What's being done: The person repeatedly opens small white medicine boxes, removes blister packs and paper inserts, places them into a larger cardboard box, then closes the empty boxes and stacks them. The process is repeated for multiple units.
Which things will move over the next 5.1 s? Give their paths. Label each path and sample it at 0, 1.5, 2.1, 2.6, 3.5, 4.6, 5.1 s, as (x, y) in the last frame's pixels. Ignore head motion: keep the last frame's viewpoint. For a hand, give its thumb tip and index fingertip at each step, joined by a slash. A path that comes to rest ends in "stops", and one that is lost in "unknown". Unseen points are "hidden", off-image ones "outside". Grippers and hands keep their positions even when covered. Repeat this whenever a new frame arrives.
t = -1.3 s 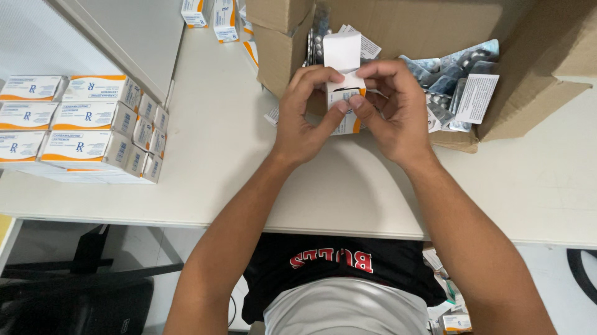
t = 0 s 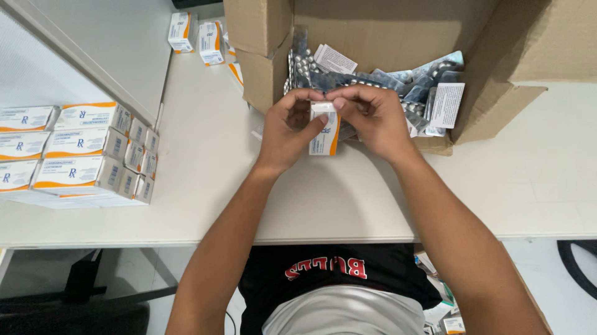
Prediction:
white and orange medicine box: (324, 128) (330, 145) (331, 146) (329, 144) (333, 146) stops
left hand: (325, 119)/(322, 99) (330, 130)/(326, 121) (325, 128)/(327, 125) (328, 135)/(327, 124) (329, 136)/(330, 111) stops
right hand: (335, 102)/(329, 100) (338, 126)/(338, 120) (338, 130)/(339, 123) (334, 135)/(342, 130) (333, 117)/(332, 105) (339, 113)/(337, 99) (339, 108)/(335, 97)

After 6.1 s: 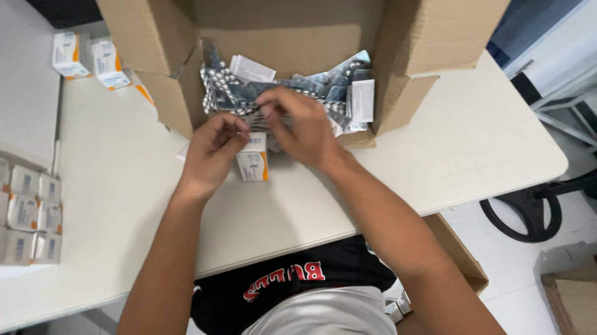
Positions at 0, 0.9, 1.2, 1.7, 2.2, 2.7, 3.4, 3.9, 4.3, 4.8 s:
white and orange medicine box: (253, 156) (198, 146) (48, 214) outside outside outside stops
silver blister pack of white pills: hidden hidden hidden hidden hidden hidden hidden (194, 75) (211, 74) (261, 64)
silver blister pack of white pills: hidden hidden hidden hidden hidden hidden hidden hidden (215, 67) (259, 55)
left hand: (247, 136)/(246, 128) (189, 213)/(137, 178) (7, 263)/outside outside outside (128, 147)/(110, 110) (216, 135)/(209, 117) (215, 134)/(215, 115) (223, 133)/(207, 110) (224, 128)/(193, 98)
right hand: (264, 107)/(261, 99) (195, 158)/(188, 124) (61, 227)/(43, 181) outside outside (215, 127)/(208, 115) (188, 86)/(178, 46) (203, 81)/(207, 64) (227, 71)/(219, 54) (275, 60)/(272, 50)

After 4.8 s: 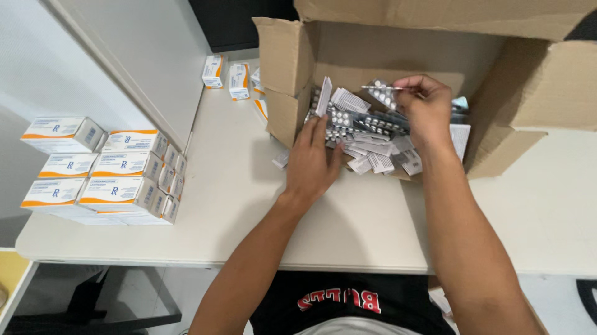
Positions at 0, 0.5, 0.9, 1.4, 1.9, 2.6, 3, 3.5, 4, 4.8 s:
silver blister pack of white pills: (382, 95) (409, 88) (419, 87) (411, 89) (391, 105) (386, 114) (357, 123) (364, 124) (360, 117) (364, 108)
silver blister pack of white pills: (382, 87) (407, 83) (419, 83) (413, 86) (393, 99) (388, 108) (360, 119) (364, 117) (365, 101) (372, 97)
folded white paper insert: (281, 161) (281, 161) (281, 161) (281, 161) (281, 161) (293, 161) (295, 160) (298, 177) (354, 138) (346, 135)
left hand: (341, 143)/(323, 115) (354, 118)/(345, 97) (345, 118)/(345, 73) (356, 103)/(359, 88) (361, 111)/(353, 81) (291, 181)/(284, 173) (300, 176)/(290, 170) (295, 192)/(296, 171) (355, 138)/(347, 113) (355, 123)/(339, 113)
right hand: (396, 93)/(396, 84) (424, 94)/(424, 81) (436, 92)/(437, 80) (429, 98)/(428, 86) (413, 104)/(412, 94) (399, 111)/(398, 101) (375, 124)/(371, 114) (378, 119)/(377, 109) (376, 118)/(381, 111) (385, 111)/(391, 112)

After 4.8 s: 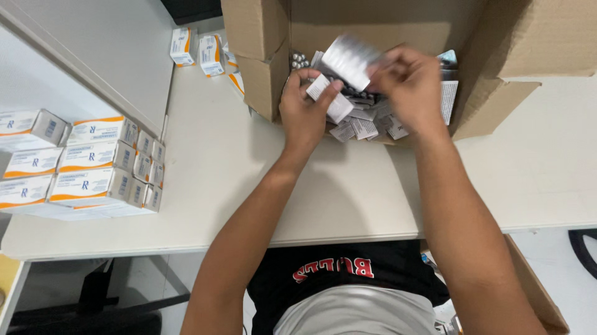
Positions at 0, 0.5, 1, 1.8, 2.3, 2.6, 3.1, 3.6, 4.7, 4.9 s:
silver blister pack of white pills: (347, 65) (399, 30) (403, 30) (409, 27) (343, 92) (322, 73) (313, 86) (316, 105) stops
silver blister pack of white pills: (355, 52) (424, 26) (427, 23) (436, 19) (352, 78) hidden hidden hidden (409, 105) (434, 75)
folded white paper insert: (329, 98) (372, 122) hidden hidden hidden hidden hidden hidden hidden hidden
left hand: (338, 83)/(321, 73) (377, 134)/(368, 122) (380, 129)/(377, 122) (321, 52)/(319, 34) (348, 90)/(338, 70) (317, 82)/(314, 71) (348, 111)/(347, 84) (386, 143)/(391, 108) (390, 143)/(380, 117) (395, 142)/(387, 102)
right hand: (371, 67)/(378, 67) (424, 38)/(429, 37) (429, 36)/(434, 35) (438, 37)/(444, 33) (367, 88)/(371, 84) (377, 83)/(380, 60) (458, 59)/(461, 34) (415, 145)/(413, 126) (409, 113)/(419, 100) (440, 90)/(453, 75)

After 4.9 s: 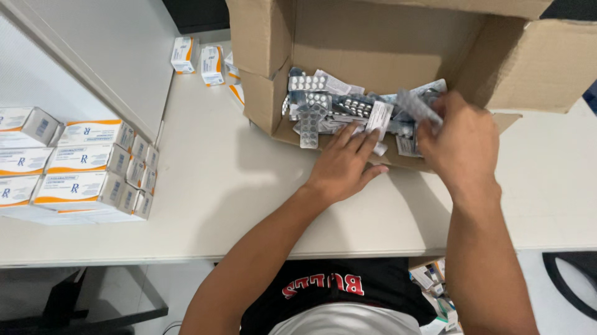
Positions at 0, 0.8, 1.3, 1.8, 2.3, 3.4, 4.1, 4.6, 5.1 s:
white and orange medicine box: (237, 93) (237, 93) (232, 101) (223, 150) (327, 145) (310, 152) (308, 150) (312, 153) (317, 166)
silver blister pack of white pills: (419, 109) (360, 119) (364, 122) (364, 128) hidden hidden hidden hidden hidden
left hand: (384, 169)/(377, 131) (306, 129)/(298, 119) (230, 119)/(230, 81) (205, 168)/(206, 138) (313, 161)/(325, 131) (321, 170)/(313, 129) (319, 163)/(312, 125) (318, 165)/(305, 130) (326, 181)/(320, 132)
right hand: (424, 123)/(435, 110) (348, 130)/(346, 101) (351, 130)/(348, 112) (347, 127)/(347, 113) (346, 130)/(360, 116) (334, 168)/(325, 131) (335, 158)/(332, 132) (332, 163)/(323, 125) (337, 174)/(314, 158)

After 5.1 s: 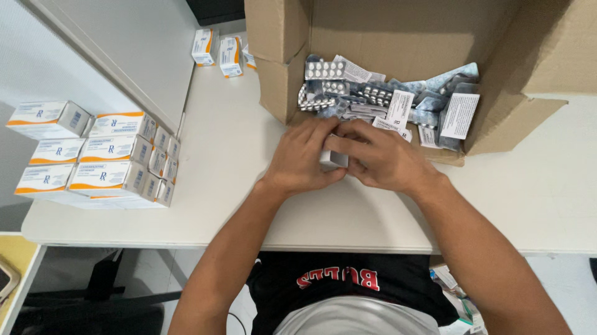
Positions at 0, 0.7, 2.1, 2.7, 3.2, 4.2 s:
white and orange medicine box: (334, 154) (317, 167) (311, 166) (302, 177) (308, 173) (311, 170)
silver blister pack of white pills: hidden hidden (351, 140) (331, 161) (323, 169) (330, 166)
left hand: (342, 169)/(338, 119) (330, 178)/(336, 156) (321, 183)/(333, 148) (318, 192)/(335, 159) (316, 196)/(333, 155) (320, 181)/(323, 136)
right hand: (354, 162)/(330, 146) (349, 159)/(327, 142) (372, 129)/(362, 123) (362, 151)/(340, 153) (346, 142)/(343, 121) (330, 184)/(323, 153)

